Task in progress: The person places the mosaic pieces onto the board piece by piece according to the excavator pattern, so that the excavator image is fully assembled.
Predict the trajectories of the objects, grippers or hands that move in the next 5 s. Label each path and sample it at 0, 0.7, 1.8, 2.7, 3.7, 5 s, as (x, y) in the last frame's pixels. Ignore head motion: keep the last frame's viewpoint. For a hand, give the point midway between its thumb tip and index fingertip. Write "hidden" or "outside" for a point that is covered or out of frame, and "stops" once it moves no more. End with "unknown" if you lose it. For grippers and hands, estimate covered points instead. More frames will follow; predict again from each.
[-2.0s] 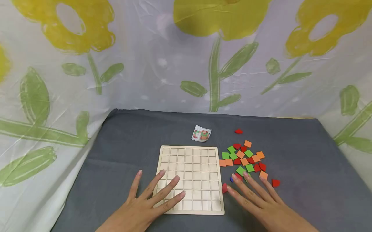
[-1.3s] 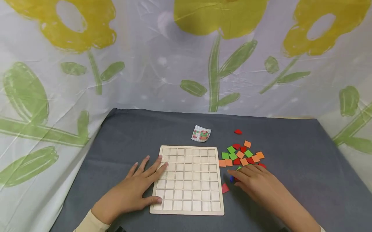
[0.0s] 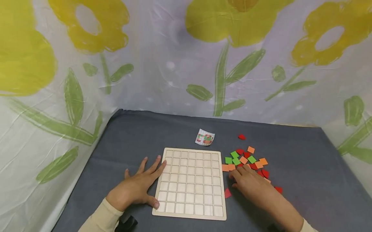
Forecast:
orange square tile: (231, 168) (231, 168) (231, 168) (231, 168) (231, 168) (232, 175)
right hand: (227, 181) (227, 182) (209, 169) (210, 173) (226, 171) (226, 176)

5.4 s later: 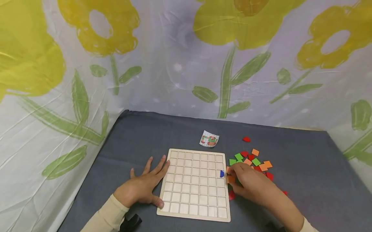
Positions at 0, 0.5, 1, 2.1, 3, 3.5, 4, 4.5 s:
orange square tile: (231, 179) (221, 182) stops
green square tile: (239, 157) (239, 157) (239, 157) (236, 156) (213, 169) (212, 171) stops
right hand: (226, 177) (217, 182) (218, 176) (230, 155) (209, 169) (208, 171) (210, 171) (236, 166)

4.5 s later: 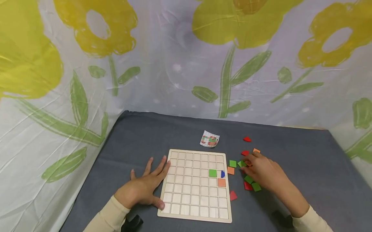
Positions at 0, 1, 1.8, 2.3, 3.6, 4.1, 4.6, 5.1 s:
green square tile: (242, 164) (240, 169) (219, 179) (213, 181) stops
right hand: (236, 166) (234, 169) (213, 177) (207, 181) (250, 176) (252, 178) (249, 177) (250, 175)

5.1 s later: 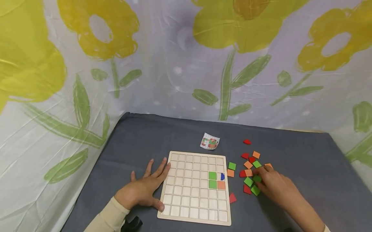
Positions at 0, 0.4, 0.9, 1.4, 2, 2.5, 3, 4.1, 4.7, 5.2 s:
green square tile: (257, 179) (249, 176) (216, 173) (206, 177) (204, 182) stops
green square tile: (232, 166) (232, 166) (232, 166) (232, 166) (232, 166) (232, 166) hidden (232, 166) (231, 165) (217, 167)
right hand: (250, 178) (242, 176) (210, 174) (201, 177) (199, 181) (199, 182) (210, 172) (227, 166) (227, 165) (215, 166)

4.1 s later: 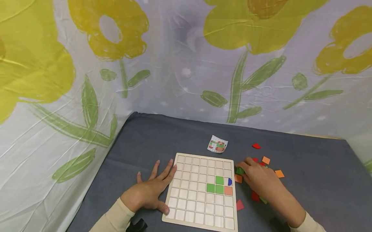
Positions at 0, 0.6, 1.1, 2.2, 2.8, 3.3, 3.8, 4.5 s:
green square tile: (239, 171) (239, 170) (225, 172) (202, 186) stops
right hand: (234, 171) (235, 169) (222, 171) (199, 184) (199, 185) (208, 182) (246, 182) (249, 189)

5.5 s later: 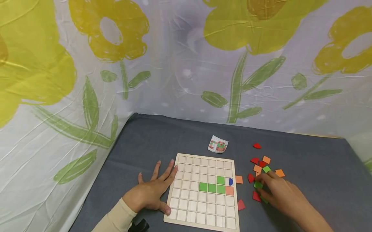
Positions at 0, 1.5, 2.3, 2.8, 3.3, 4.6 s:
green square tile: (258, 185) (205, 178) stops
right hand: (251, 186) (200, 177) (200, 177) (199, 177) (222, 170) (243, 178)

